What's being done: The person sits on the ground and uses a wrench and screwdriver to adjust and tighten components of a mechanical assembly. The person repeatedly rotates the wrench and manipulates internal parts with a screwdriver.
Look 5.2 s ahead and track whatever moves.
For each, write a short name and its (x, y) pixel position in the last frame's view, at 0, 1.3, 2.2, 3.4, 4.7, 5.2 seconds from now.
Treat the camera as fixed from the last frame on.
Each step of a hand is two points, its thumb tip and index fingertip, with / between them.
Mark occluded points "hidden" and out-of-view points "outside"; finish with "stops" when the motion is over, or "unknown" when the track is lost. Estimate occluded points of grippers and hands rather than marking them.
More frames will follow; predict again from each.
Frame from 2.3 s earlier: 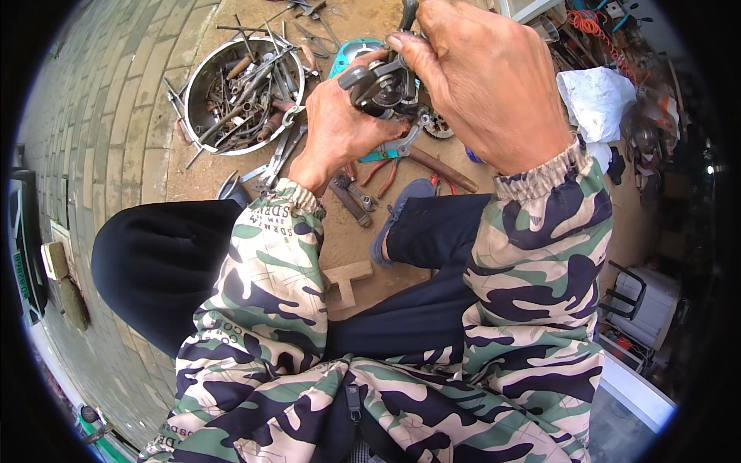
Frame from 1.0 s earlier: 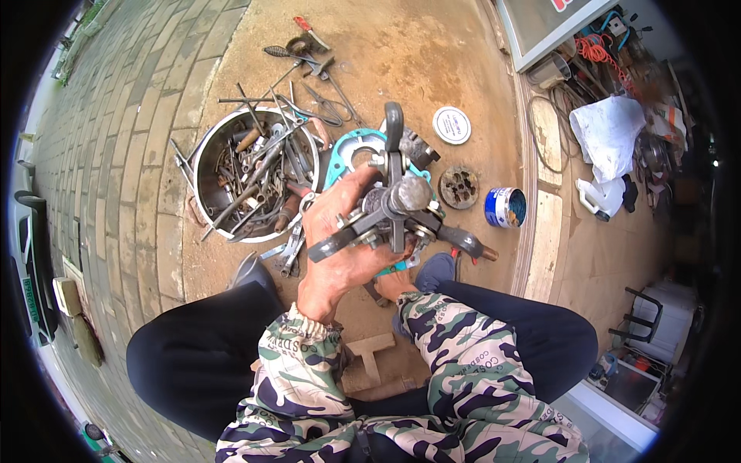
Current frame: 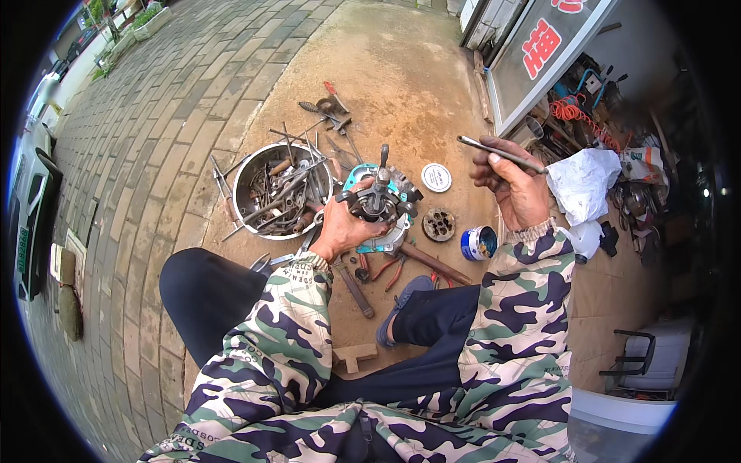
three-jaw gear puller: (376, 197) (393, 207) (398, 208) (392, 197) (401, 193) (396, 195)
adjustable wrench: (502, 155) (449, 200) (446, 196) (425, 194) (424, 211) (429, 214)
left hand: (389, 224)/(378, 183) (394, 232)/(391, 188) (396, 236)/(400, 194) (395, 223)/(388, 182) (405, 217)/(389, 175) (409, 227)/(393, 157)
right hand: (494, 157)/(484, 140) (447, 199)/(443, 200) (421, 196)/(436, 207) (418, 183)/(421, 197) (417, 202)/(421, 191) (425, 210)/(423, 196)

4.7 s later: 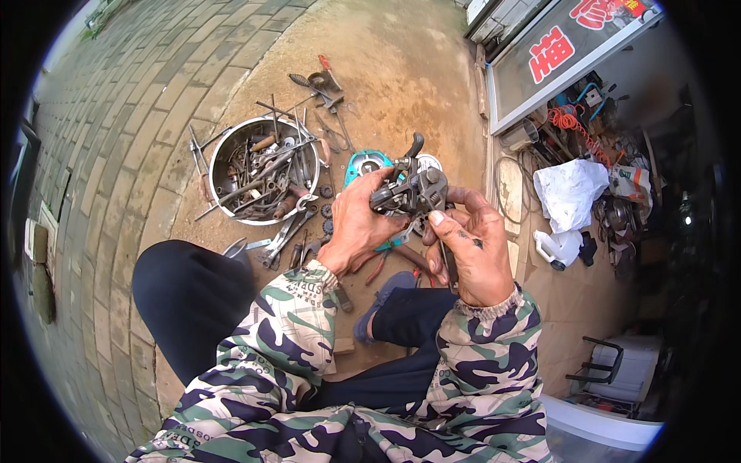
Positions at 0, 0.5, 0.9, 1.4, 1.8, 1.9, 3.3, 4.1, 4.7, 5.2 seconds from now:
three-jaw gear puller: (404, 192) (402, 197) (398, 189) (392, 184) (394, 183) (396, 185) (390, 180) (390, 178) (383, 175) (391, 180)
adjustable wrench: (439, 222) (442, 226) (429, 221) (432, 226) (467, 202) (455, 196) (451, 185) (447, 183) (404, 226) (449, 189)
left hand: (405, 218)/(393, 170) (414, 234)/(402, 152) (412, 215)/(391, 143) (409, 208)/(382, 145) (412, 208)/(388, 145) (412, 213)/(389, 149) (407, 204)/(380, 145) (401, 205)/(378, 139) (400, 200)/(369, 140) (402, 206)/(379, 140)
right hand: (435, 214)/(436, 198) (442, 223)/(436, 203) (425, 217)/(420, 197) (431, 222)/(428, 200) (468, 201)/(451, 184) (456, 190)/(437, 178) (453, 177)/(444, 190) (443, 175)/(439, 191) (402, 232)/(389, 234) (446, 182)/(448, 204)

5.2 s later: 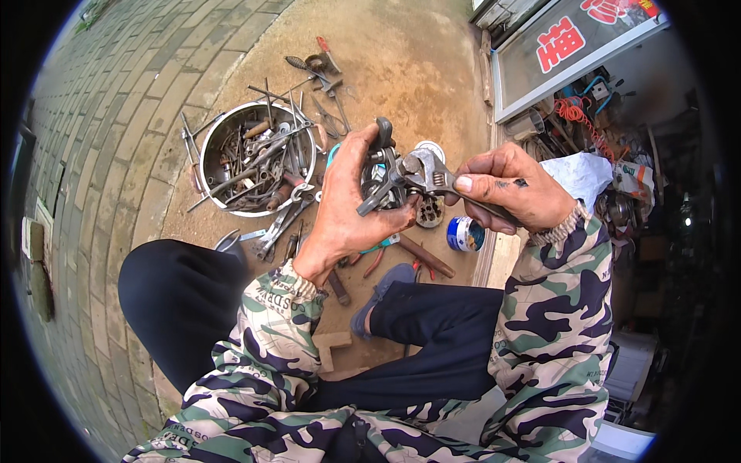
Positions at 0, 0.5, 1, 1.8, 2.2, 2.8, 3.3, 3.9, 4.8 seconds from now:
three-jaw gear puller: (393, 174) (366, 158) (359, 160) (370, 164) (375, 166) (396, 198) (409, 170) (381, 174) (355, 167)
adjustable wrench: (459, 188) (403, 210) (474, 182) (429, 234) (407, 228) (443, 159) (394, 200) (439, 194) (418, 169)
left hand: (405, 203)/(380, 129) (402, 186)/(368, 112) (391, 172)/(367, 120) (394, 194)/(364, 120) (402, 201)/(369, 121) (402, 231)/(398, 146) (409, 233)/(401, 151) (403, 201)/(382, 128) (380, 183)/(360, 119)
right hand: (456, 180)/(456, 204) (402, 192)/(385, 218) (464, 183)/(456, 184) (427, 220)/(409, 237) (407, 203)/(382, 218) (446, 164)/(451, 145) (361, 212)/(373, 188) (474, 222)/(474, 201) (401, 185)/(391, 204)

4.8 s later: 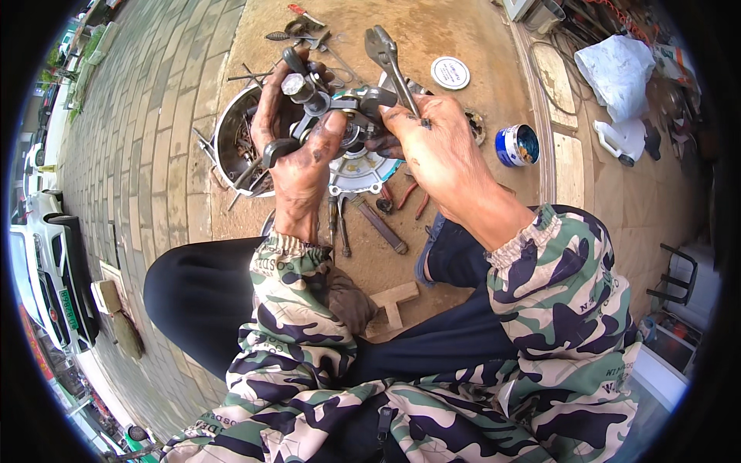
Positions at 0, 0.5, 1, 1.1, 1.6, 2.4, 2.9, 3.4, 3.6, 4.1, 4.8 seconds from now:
three-jaw gear puller: (315, 106) (331, 109) (367, 115) (367, 116) (379, 113) (376, 96) (405, 110) (400, 115) (398, 117) (402, 114) (387, 107)
adjustable wrench: (398, 81) (409, 84) (433, 82) (431, 82) (433, 76) (431, 70) (473, 60) (479, 128) (476, 113) (464, 115) (398, 129)
metal engine housing with teal gasket: (359, 150) (359, 150) (347, 144) (346, 144) (353, 144) (356, 139) (361, 139) (362, 138) (362, 139) (365, 137) (355, 134)
left hand: (339, 113)/(298, 58) (336, 108)/(319, 58) (410, 165)/(347, 63) (410, 164)/(344, 64) (405, 163)/(364, 77) (397, 145)/(361, 90) (401, 150)/(373, 89) (398, 153)/(368, 90) (397, 153)/(368, 91) (400, 157)/(369, 91) (398, 144)/(360, 83)
right hand: (382, 106)/(385, 131) (395, 115)/(388, 135) (414, 103)/(408, 125) (416, 101)/(406, 122) (420, 95)/(418, 118) (422, 103)/(416, 101) (466, 90)/(475, 110) (490, 118)/(469, 129) (483, 109)/(475, 107) (460, 123)/(467, 121) (430, 199)/(402, 160)

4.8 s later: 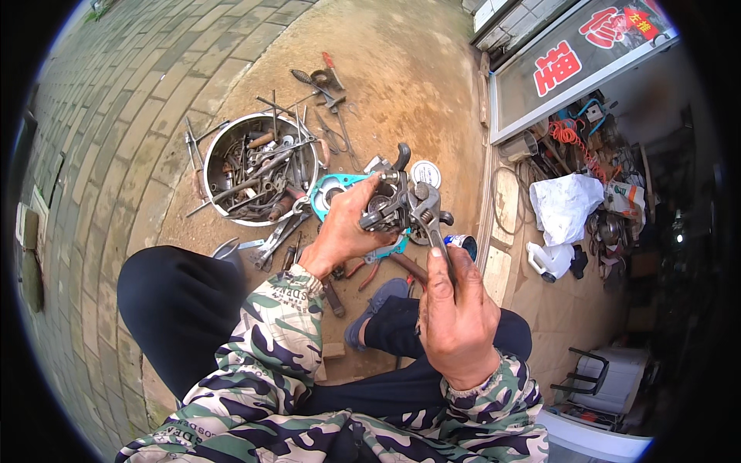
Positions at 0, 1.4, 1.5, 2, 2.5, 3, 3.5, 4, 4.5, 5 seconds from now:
three-jaw gear puller: (399, 201) (423, 231) (407, 224) (386, 201) (391, 200) (396, 204) (396, 204) (405, 215) (401, 203) (393, 192)
adjustable wrench: (434, 234) (472, 125) (507, 142) (450, 230) (447, 234) (504, 207) (544, 211) (464, 226) (453, 225) (418, 223)
metal engine housing with teal gasket: (362, 211) (379, 223) (362, 220) (359, 218) (360, 217) (362, 216) (362, 213) (367, 217) (364, 213) (358, 208)
left hand: (395, 232)/(388, 174) (397, 255)/(404, 199) (390, 248)/(397, 193) (386, 236)/(383, 185) (389, 237)/(384, 178) (389, 240)/(385, 185) (386, 237)/(385, 178) (391, 249)/(396, 194) (395, 236)/(394, 182) (397, 221)/(382, 167)
right hand: (436, 282)/(434, 255) (465, 53)/(463, 49) (525, 63)/(509, 59) (413, 239)/(419, 224) (421, 232)/(426, 225) (539, 168)/(513, 193) (553, 182)/(525, 180) (461, 231)/(462, 229) (450, 232)/(454, 229) (406, 248)/(408, 218)

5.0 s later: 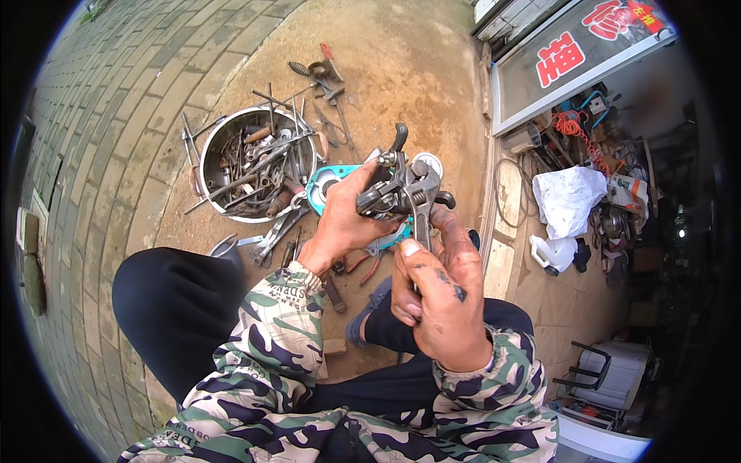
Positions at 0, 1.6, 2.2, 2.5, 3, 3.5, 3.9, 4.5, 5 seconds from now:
three-jaw gear puller: (396, 185) (390, 184) (406, 203) (402, 190) (398, 191) (407, 202) (394, 191) (407, 203) (403, 205)
adjustable wrench: (421, 220) (463, 227) (461, 231) (425, 225) (463, 231) (464, 232) (425, 226) (478, 232) (466, 239)
left hand: (400, 216)/(384, 160) (387, 223)/(381, 165) (395, 230)/(393, 171) (405, 215)/(390, 161) (393, 230)/(387, 171) (395, 233)/(395, 174) (401, 221)/(386, 163) (394, 235)/(393, 173) (392, 239)/(397, 178)
right hand: (409, 246)/(411, 213) (466, 227)/(458, 243) (467, 219)/(457, 243) (428, 223)/(402, 234) (470, 225)/(455, 249) (470, 223)/(456, 253) (428, 223)/(402, 235) (487, 225)/(470, 251) (469, 233)/(458, 262)

